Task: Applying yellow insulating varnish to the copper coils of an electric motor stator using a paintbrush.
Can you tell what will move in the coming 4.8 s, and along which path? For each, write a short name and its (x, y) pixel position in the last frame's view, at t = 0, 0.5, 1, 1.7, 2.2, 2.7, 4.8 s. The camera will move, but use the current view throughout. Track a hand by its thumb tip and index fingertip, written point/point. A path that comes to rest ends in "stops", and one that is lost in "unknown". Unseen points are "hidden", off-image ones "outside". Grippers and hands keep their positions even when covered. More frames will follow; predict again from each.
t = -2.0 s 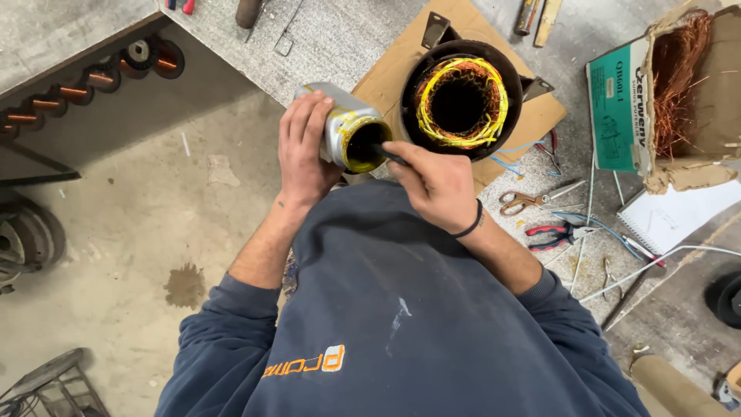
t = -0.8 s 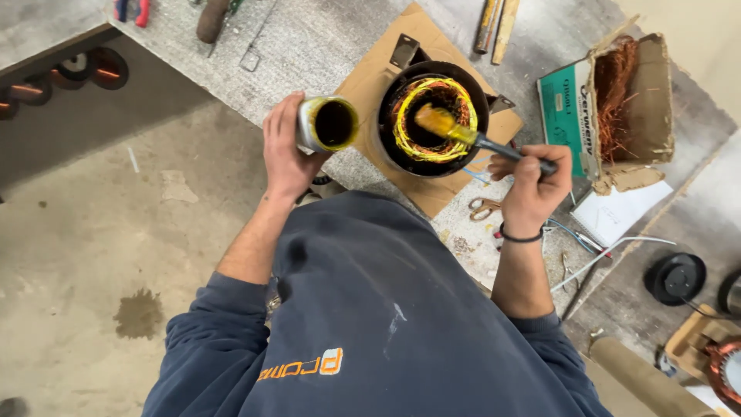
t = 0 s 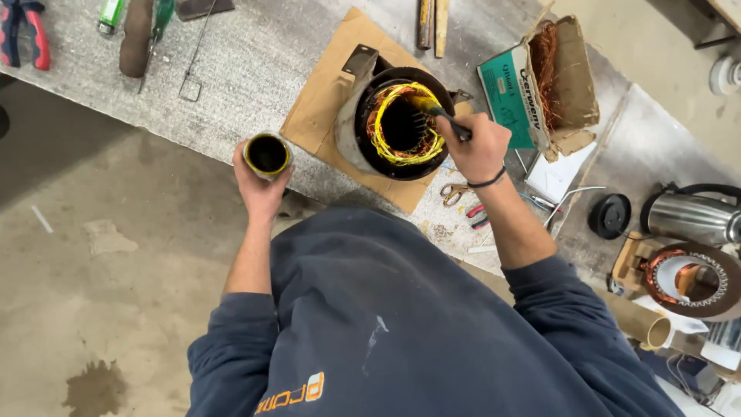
grey plastic varnish jar with yellow-stained rim: (267, 156) (268, 147) (267, 141) (261, 136) (260, 140) (252, 141) (286, 133)
black-handled paintbrush: (443, 118) (439, 119) (407, 105) hidden hidden hidden hidden
left hand: (293, 164)/(248, 138) (290, 162)/(248, 130) (288, 160)/(245, 125) (284, 157)/(241, 121) (283, 157)/(238, 121) (280, 161)/(237, 124) (307, 152)/(263, 117)
right hand: (434, 119)/(455, 123) (431, 109)/(451, 112) (396, 103)/(418, 90) (404, 123)/(407, 119) (402, 107)/(411, 102) (409, 121)/(416, 118) unknown

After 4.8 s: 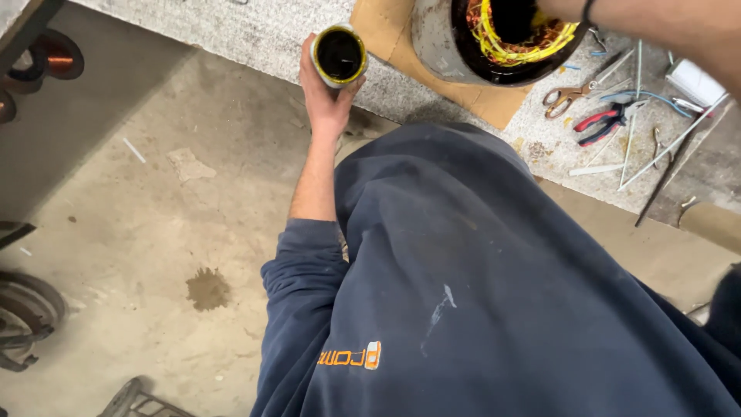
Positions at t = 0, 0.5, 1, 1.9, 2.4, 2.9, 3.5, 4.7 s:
grey plastic varnish jar with yellow-stained rim: (338, 57) (335, 60) (336, 74) (304, 90) (316, 96) (321, 94) (324, 95) (333, 95)
left hand: (362, 78)/(310, 39) (362, 82)/(310, 42) (354, 93)/(308, 52) (330, 110)/(306, 84) (341, 117)/(297, 78) (348, 113)/(301, 76) (351, 114)/(303, 75) (357, 113)/(309, 77)

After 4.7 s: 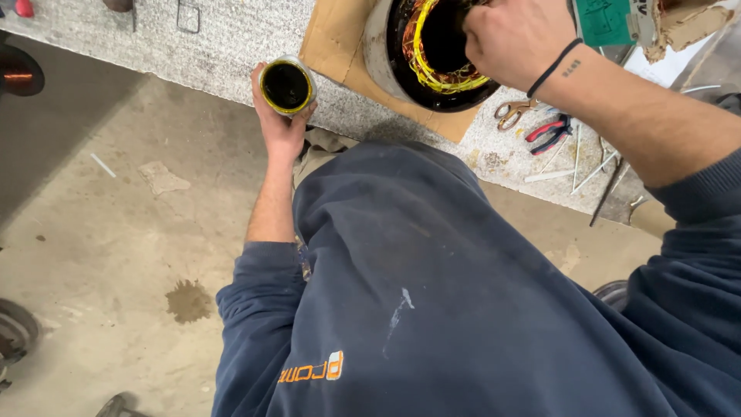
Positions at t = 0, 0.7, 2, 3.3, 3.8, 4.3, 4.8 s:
grey plastic varnish jar with yellow-stained rim: (287, 87) (289, 87) (394, 111) (410, 102) (409, 101) (325, 86) (295, 92)
black-handled paintbrush: hidden (472, 35) (454, 132) (497, 108) (533, 110) (506, 52) (487, 42)
left hand: (315, 105)/(260, 68) (318, 104)/(262, 69) (387, 121)/(386, 78) (399, 114)/(390, 70) (396, 116)/(390, 69) (350, 108)/(297, 67) (323, 103)/(271, 76)
right hand: (472, 37)/(474, 36) (483, 41)/(495, 43) (443, 146)/(455, 124) (550, 109)/(537, 100) (587, 115)/(571, 115) (548, 46)/(543, 53) (524, 22)/(519, 38)

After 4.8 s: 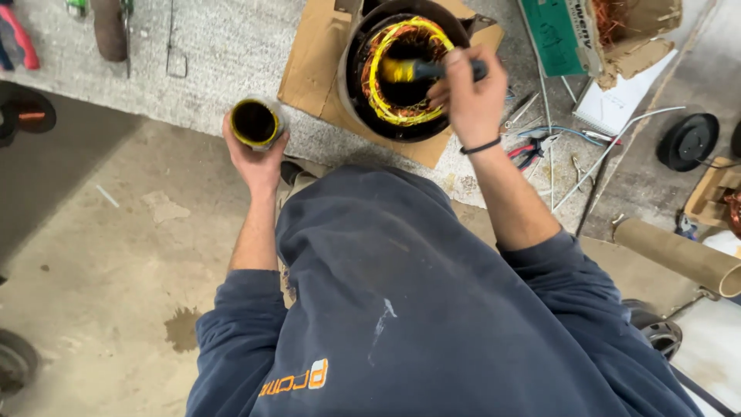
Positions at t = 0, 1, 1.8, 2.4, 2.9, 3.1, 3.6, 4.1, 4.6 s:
grey plastic varnish jar with yellow-stained rim: (257, 124) (261, 117) (264, 115) (272, 115) (262, 112) (263, 113) (266, 116) (268, 121) (273, 120)
black-handled paintbrush: (428, 71) (417, 83) (414, 53) (423, 48) (430, 43) (432, 71) (450, 78) (447, 114) (430, 91)
left hand: (286, 133)/(233, 110) (289, 131)/(242, 103) (291, 130)/(244, 101) (299, 130)/(253, 102) (290, 127)/(245, 98) (291, 128)/(246, 98) (292, 132)/(245, 101) (295, 133)/(246, 105) (301, 137)/(252, 108)
right hand: (460, 51)/(459, 66) (432, 107)/(441, 107) (426, 83)/(429, 76) (438, 45)/(459, 44) (437, 2)/(440, 33) (444, 24)/(448, 55) (467, 71)/(466, 86) (460, 107)/(472, 117) (455, 88)/(460, 90)

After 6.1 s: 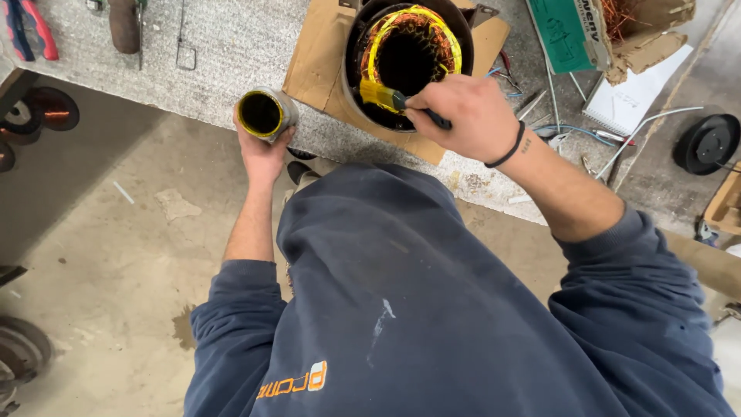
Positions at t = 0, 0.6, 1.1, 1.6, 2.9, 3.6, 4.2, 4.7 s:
grey plastic varnish jar with yellow-stained rim: (265, 115) (268, 121) (327, 144) (332, 144) (278, 113) (279, 130) (292, 130) (290, 130)
black-handled paintbrush: (401, 102) (474, 116) (383, 162) (380, 166) (471, 96) (442, 59) (448, 54) (453, 35)
left hand: (294, 131)/(244, 101) (298, 137)/(247, 106) (332, 153)/(304, 122) (336, 144)/(305, 120) (310, 134)/(251, 98) (308, 142)/(257, 119) (307, 153)/(262, 129) (302, 154)/(265, 126)
right hand: (416, 116)/(425, 109) (492, 120)/(500, 123) (396, 173)/(404, 154) (382, 175)/(374, 152) (521, 71)/(522, 77) (469, 17)/(487, 28) (480, 8)/(493, 9) (478, 8)/(494, 14)

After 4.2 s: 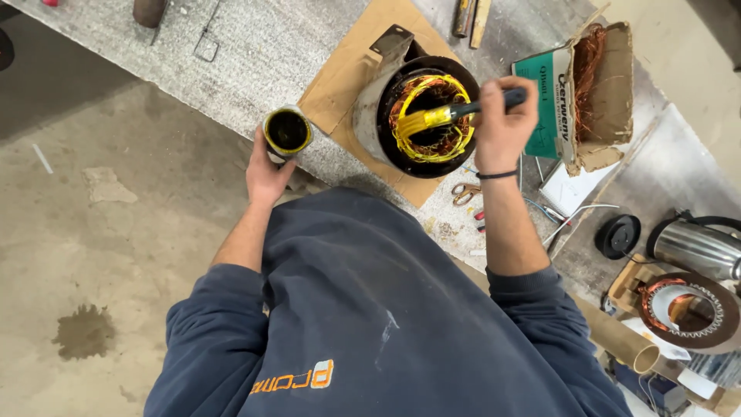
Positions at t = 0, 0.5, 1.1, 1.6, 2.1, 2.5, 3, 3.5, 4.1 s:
grey plastic varnish jar with yellow-stained rim: (286, 134) (285, 135) (277, 130) (274, 130) (275, 127) (276, 123) (303, 150) (329, 194) (308, 192)
black-handled paintbrush: (457, 110) (465, 96) (474, 95) (507, 103) (494, 148) (500, 115) (520, 170) (376, 221) (353, 211)
left hand: (294, 161)/(256, 125) (289, 160)/(261, 123) (283, 156)/(264, 126) (276, 153)/(261, 130) (283, 158)/(268, 130) (292, 165)/(267, 122) (321, 170)/(288, 126) (339, 211)/(316, 175) (322, 207)/(295, 176)
right hand: (494, 82)/(502, 86) (491, 82)/(501, 90) (514, 92)/(522, 100) (528, 93)/(537, 105) (516, 141)/(527, 152) (522, 115)/(529, 126) (568, 190)/(559, 184) (383, 227)/(391, 219) (353, 223)/(349, 206)

